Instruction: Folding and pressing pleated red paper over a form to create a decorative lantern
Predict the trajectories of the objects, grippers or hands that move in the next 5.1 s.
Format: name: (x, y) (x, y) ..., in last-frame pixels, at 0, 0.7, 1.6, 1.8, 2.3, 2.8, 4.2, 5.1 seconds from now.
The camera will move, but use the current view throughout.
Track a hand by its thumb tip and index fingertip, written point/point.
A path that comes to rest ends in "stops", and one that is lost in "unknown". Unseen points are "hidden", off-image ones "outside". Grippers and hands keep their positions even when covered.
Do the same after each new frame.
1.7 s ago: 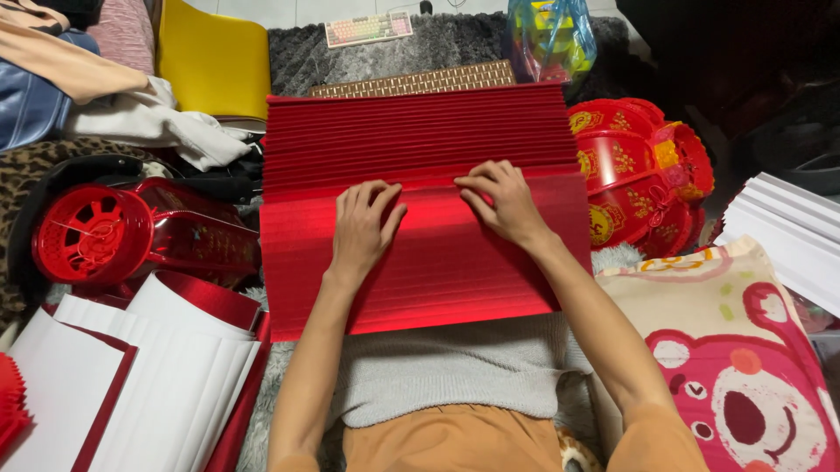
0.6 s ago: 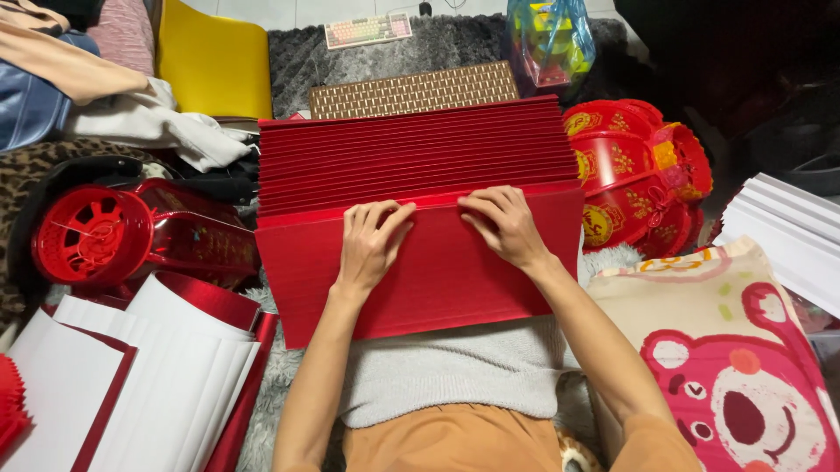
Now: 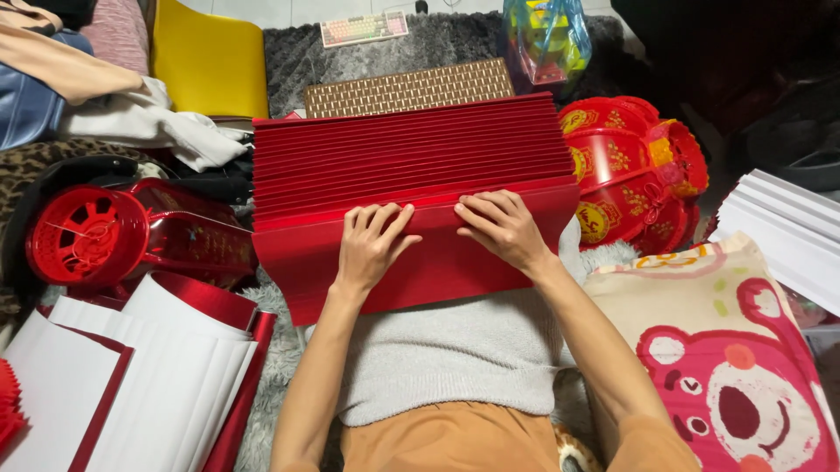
red pleated paper sheet: (416, 199) (416, 187) (389, 161) (378, 163) (378, 162) (407, 154) (443, 151) (442, 155)
left hand: (418, 235)/(412, 208) (407, 221)/(406, 204) (417, 189)/(418, 181) (411, 198)/(414, 190) (416, 206)/(421, 199) (395, 206)/(399, 197) (347, 220)/(341, 209) (356, 232)/(358, 224)
right hand: (458, 228)/(457, 209) (457, 214)/(454, 201) (439, 187)/(435, 176) (462, 190)/(454, 178) (539, 195)/(531, 179) (572, 179)/(564, 167) (460, 208)/(457, 199) (463, 219)/(460, 216)

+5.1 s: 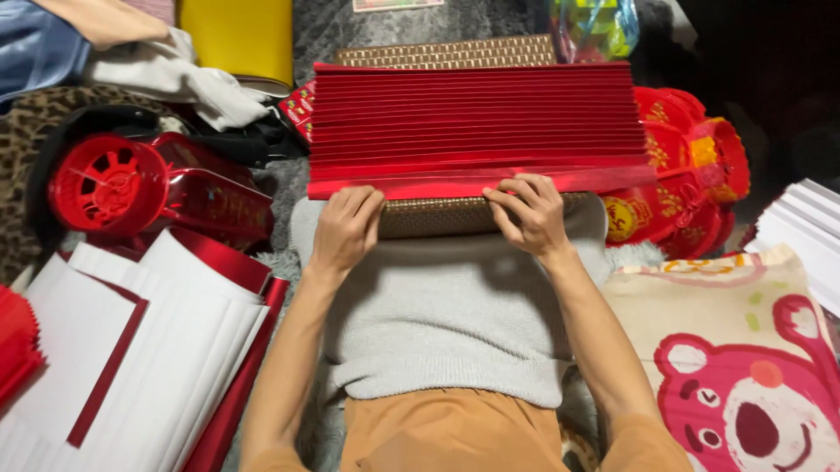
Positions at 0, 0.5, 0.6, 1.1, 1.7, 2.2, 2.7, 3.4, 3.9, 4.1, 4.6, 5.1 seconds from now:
red pleated paper sheet: (478, 131) (506, 117) (508, 118) (511, 117) (435, 133) (418, 128) (399, 126) (404, 151) (439, 128) (462, 129) (419, 131) (481, 124)
left hand: (379, 204)/(382, 196) (434, 199)/(421, 183) (427, 209)/(418, 188) (381, 204)/(373, 187) (394, 215)/(379, 190) (413, 215)/(393, 184) (421, 215)/(403, 185) (409, 215)/(411, 208) (408, 162)/(395, 161) (448, 173)/(431, 179) (386, 182)/(374, 180) (463, 176)/(452, 170)
right hand: (491, 201)/(489, 197) (463, 198)/(463, 176) (466, 195)/(464, 176) (466, 194)/(462, 177) (440, 209)/(433, 193) (498, 190)/(495, 178) (542, 188)/(537, 178) (520, 204)/(523, 182) (586, 136)/(586, 136) (502, 170)/(503, 161) (577, 167)/(577, 164) (501, 173)/(500, 165)

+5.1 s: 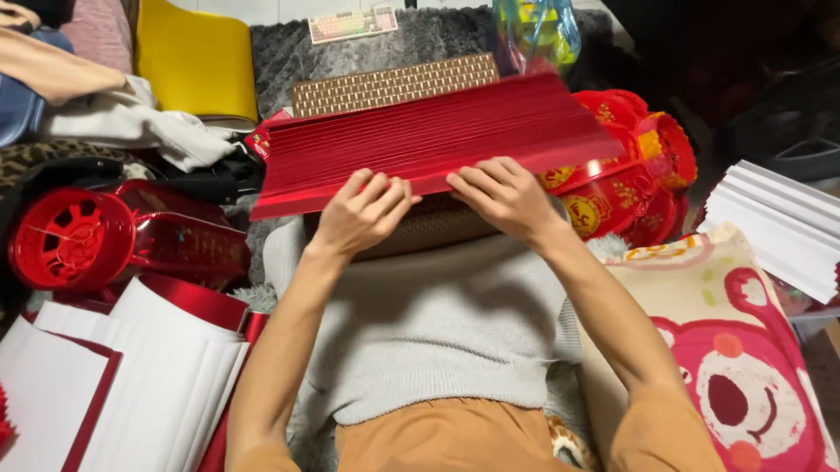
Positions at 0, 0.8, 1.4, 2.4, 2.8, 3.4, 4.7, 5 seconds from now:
red pleated paper sheet: (427, 144) (446, 128) (431, 121) (434, 200) (425, 189) (416, 188) (403, 176) (404, 143)
left hand: (416, 194)/(406, 190) (314, 180)/(281, 165) (284, 163)/(294, 174) (314, 256)/(311, 255) (308, 249)/(256, 244) (398, 224)/(393, 198) (425, 201)/(424, 187) (408, 157)/(407, 160)
right hand: (452, 187)/(450, 180) (471, 148)/(472, 147) (478, 108)/(474, 93) (446, 209)/(444, 194) (440, 204)/(430, 185) (437, 221)/(432, 188) (432, 195)/(431, 188) (440, 152)/(441, 150)

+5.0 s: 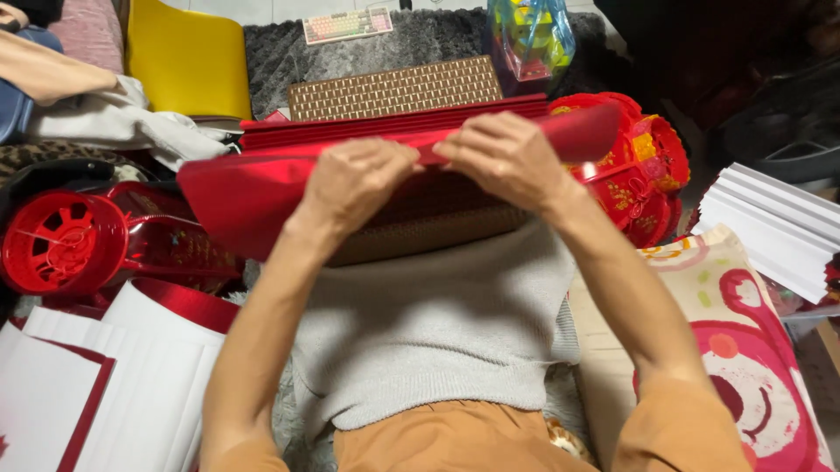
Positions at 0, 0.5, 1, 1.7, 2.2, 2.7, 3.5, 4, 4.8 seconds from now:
red pleated paper sheet: (407, 147) (374, 148) (407, 146) (417, 148) (375, 150) (367, 151) (349, 150) (439, 141) (441, 145)
left hand: (411, 161)/(409, 163) (388, 190)/(391, 183) (340, 209)/(343, 198) (298, 233)/(308, 217) (399, 237)/(386, 203) (398, 237)/(380, 208) (392, 239)/(372, 210) (418, 231)/(412, 207) (313, 230)/(288, 212)
right hand: (443, 156)/(444, 153) (515, 177)/(513, 165) (567, 183)/(567, 171) (522, 216)/(506, 186) (395, 230)/(387, 207) (513, 203)/(509, 186) (505, 202)/(503, 182) (465, 214)/(455, 192) (455, 219)/(454, 198)

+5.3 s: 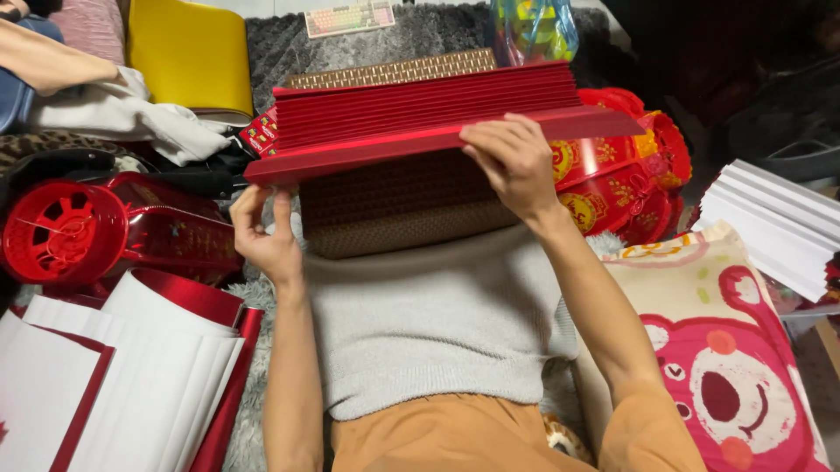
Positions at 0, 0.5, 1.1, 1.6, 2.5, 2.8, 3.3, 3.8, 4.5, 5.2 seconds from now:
red pleated paper sheet: (436, 123) (427, 154) (430, 174) (423, 167) (418, 118) (405, 146) (384, 138) (380, 138) (352, 143) (370, 137)
left hand: (283, 191)/(266, 190) (264, 181)/(273, 194) (317, 230)/(284, 205) (415, 226)/(407, 194) (386, 129)/(399, 120) (387, 207)/(405, 193) (407, 227)/(391, 193) (405, 225)/(388, 195) (373, 229)/(358, 201) (406, 231)/(380, 194)
right hand: (463, 148)/(460, 138) (464, 131)/(461, 90) (445, 227)/(435, 194) (437, 223)/(433, 190) (449, 118)/(440, 110) (425, 205)/(414, 190) (405, 220)/(402, 186) (502, 198)/(496, 171) (497, 201)/(492, 177) (467, 209)/(470, 181)

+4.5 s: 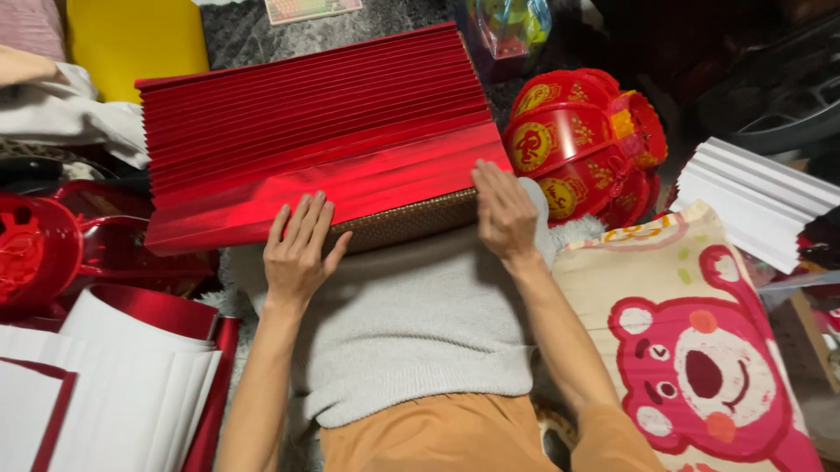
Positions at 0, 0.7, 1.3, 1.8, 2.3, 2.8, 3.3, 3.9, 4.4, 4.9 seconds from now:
red pleated paper sheet: (320, 142) (339, 134) (404, 116) (409, 117) (419, 115) (416, 121) (414, 123) (409, 125) (367, 131) (340, 136)
left hand: (349, 231)/(331, 203) (384, 231)/(354, 194) (410, 219)/(397, 185) (350, 226)/(318, 190) (334, 224)/(330, 202) (335, 216)/(323, 200) (411, 211)/(410, 205) (301, 238)/(304, 223) (348, 239)/(342, 219) (353, 234)/(350, 212)
right hand: (476, 194)/(470, 169) (446, 204)/(447, 175) (447, 199)/(435, 177) (446, 198)/(436, 179) (454, 195)/(442, 176) (431, 205)/(435, 184) (436, 205)/(434, 185) (434, 210)/(431, 190) (392, 219)/(388, 200) (469, 193)/(462, 181)

